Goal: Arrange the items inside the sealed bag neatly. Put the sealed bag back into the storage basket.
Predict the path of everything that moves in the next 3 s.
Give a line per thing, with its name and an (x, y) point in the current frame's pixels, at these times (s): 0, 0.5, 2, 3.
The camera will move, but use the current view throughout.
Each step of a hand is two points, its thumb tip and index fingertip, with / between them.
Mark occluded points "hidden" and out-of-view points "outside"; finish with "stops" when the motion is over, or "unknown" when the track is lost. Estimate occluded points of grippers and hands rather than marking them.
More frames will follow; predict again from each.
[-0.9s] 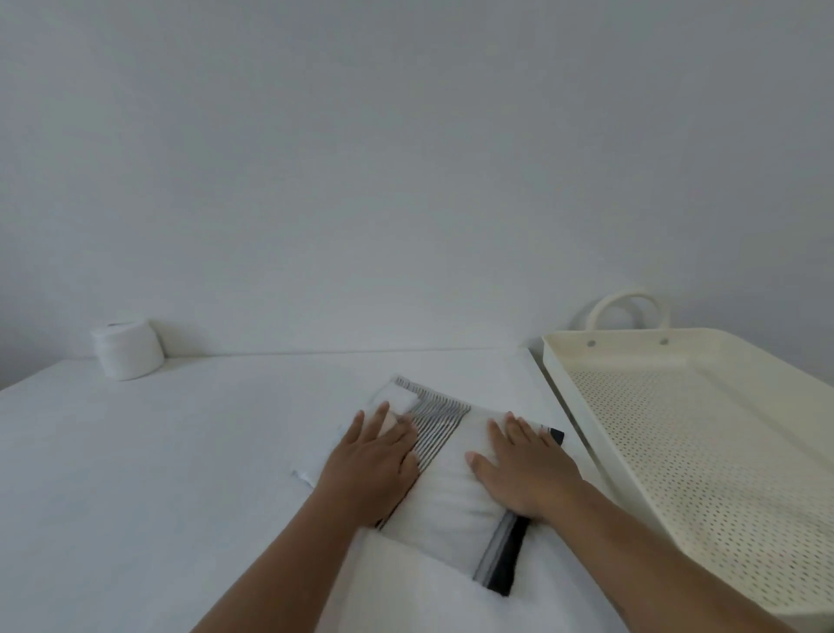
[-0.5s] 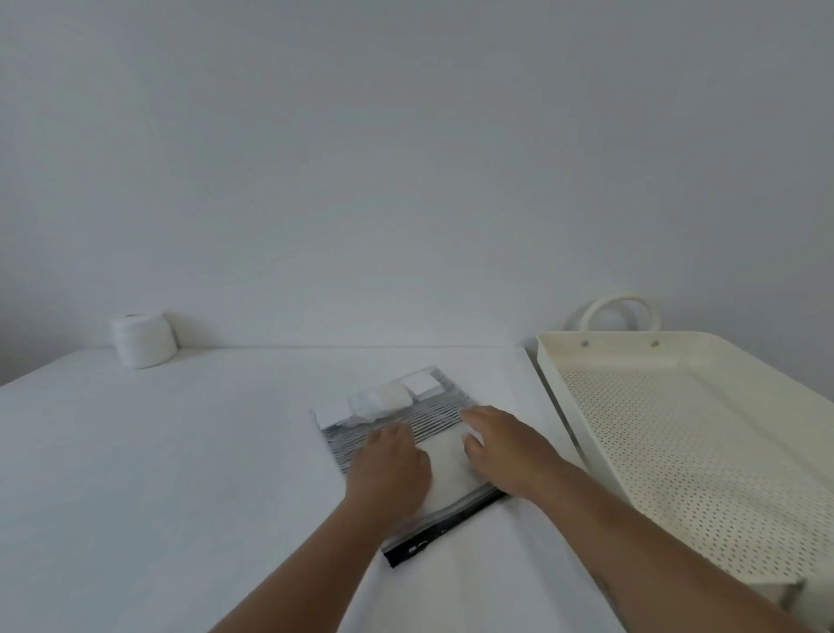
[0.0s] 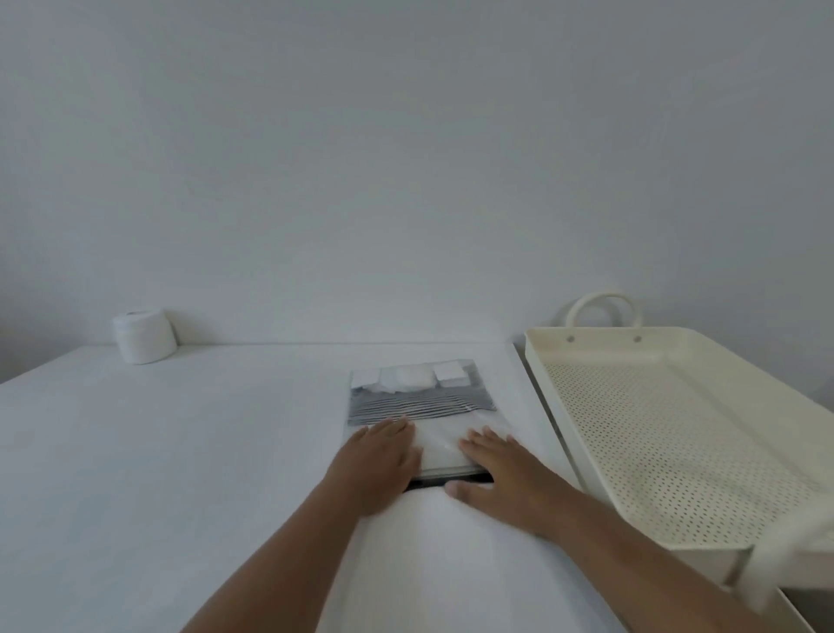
striped IKEA zip bag with items inside: (422, 420) (429, 412) (689, 315) (671, 338)
left hand: (417, 444)/(412, 426) (411, 456)/(414, 456) (648, 198)/(653, 197) (652, 299)/(660, 305)
right hand: (448, 482)/(457, 433) (469, 460)/(466, 471) (753, 193)/(734, 188) (712, 313)/(696, 317)

